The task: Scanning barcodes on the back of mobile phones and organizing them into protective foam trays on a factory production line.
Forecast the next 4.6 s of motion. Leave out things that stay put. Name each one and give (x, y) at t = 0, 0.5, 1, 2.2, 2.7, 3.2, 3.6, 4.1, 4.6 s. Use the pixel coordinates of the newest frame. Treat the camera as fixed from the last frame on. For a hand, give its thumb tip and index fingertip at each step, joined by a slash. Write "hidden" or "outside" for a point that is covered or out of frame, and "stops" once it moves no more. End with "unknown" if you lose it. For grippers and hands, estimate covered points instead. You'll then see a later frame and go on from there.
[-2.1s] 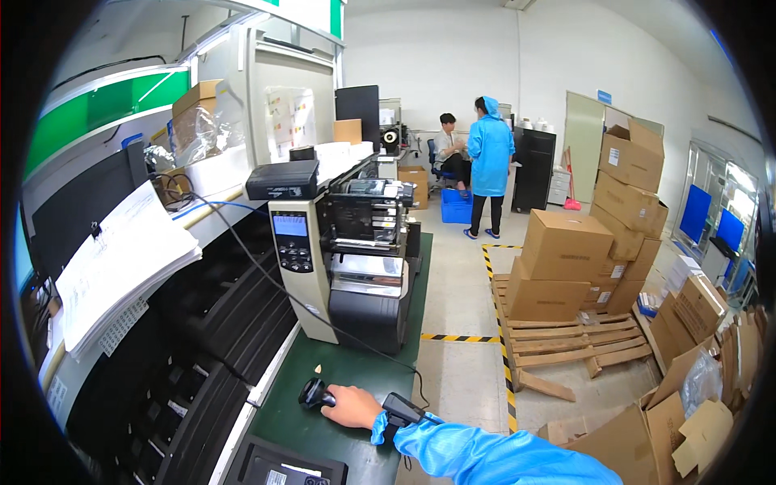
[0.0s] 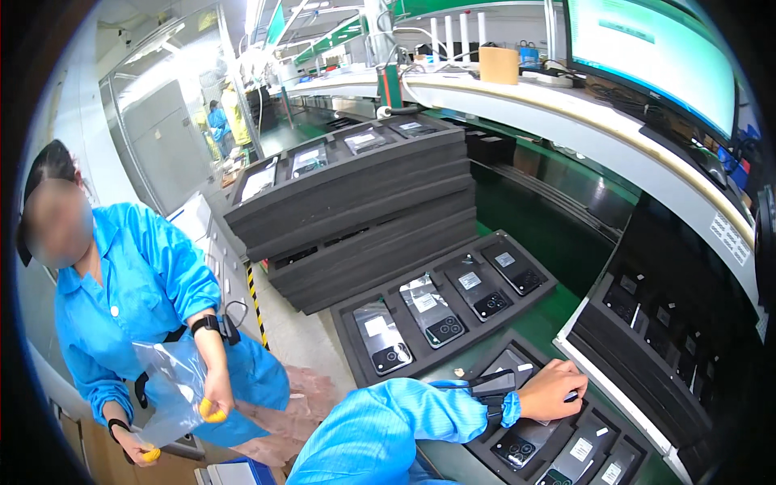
black handheld barcode scanner: hidden hidden hidden outside (514, 412) (568, 435) outside outside outside
left hand: (576, 403)/(573, 396) (576, 407)/(575, 400) (574, 407)/(573, 400) (557, 353)/(560, 328) (482, 371)/(488, 354) (473, 361)/(480, 346) (489, 381)/(501, 352) (524, 381)/(541, 339) (528, 364)/(540, 343)

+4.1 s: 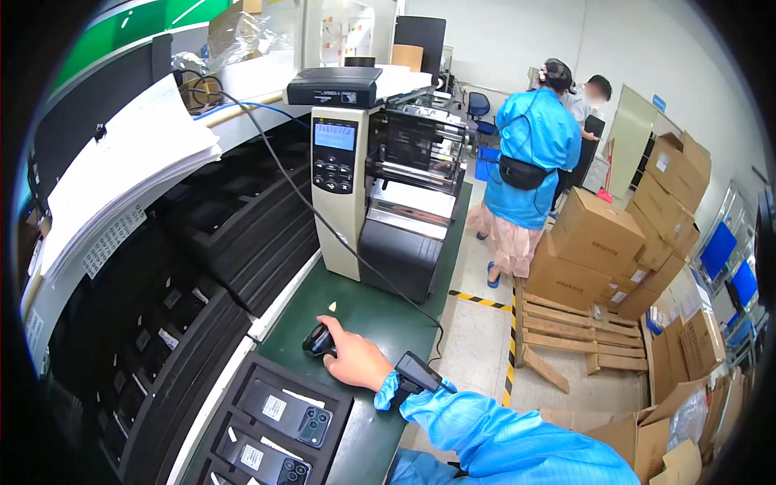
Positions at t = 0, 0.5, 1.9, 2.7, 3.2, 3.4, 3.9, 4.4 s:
black handheld barcode scanner: (321, 342) (322, 341) (316, 344) (338, 347) stops
white printed paper label: hidden hidden (398, 181) (398, 181) (412, 181) (356, 325) outside outside
right hand: (334, 359)/(325, 319) (329, 355)/(325, 316) (327, 357)/(322, 321) (373, 245)/(388, 229) (402, 199)/(401, 206) (350, 338)/(348, 344) outside (343, 390)/(339, 364)

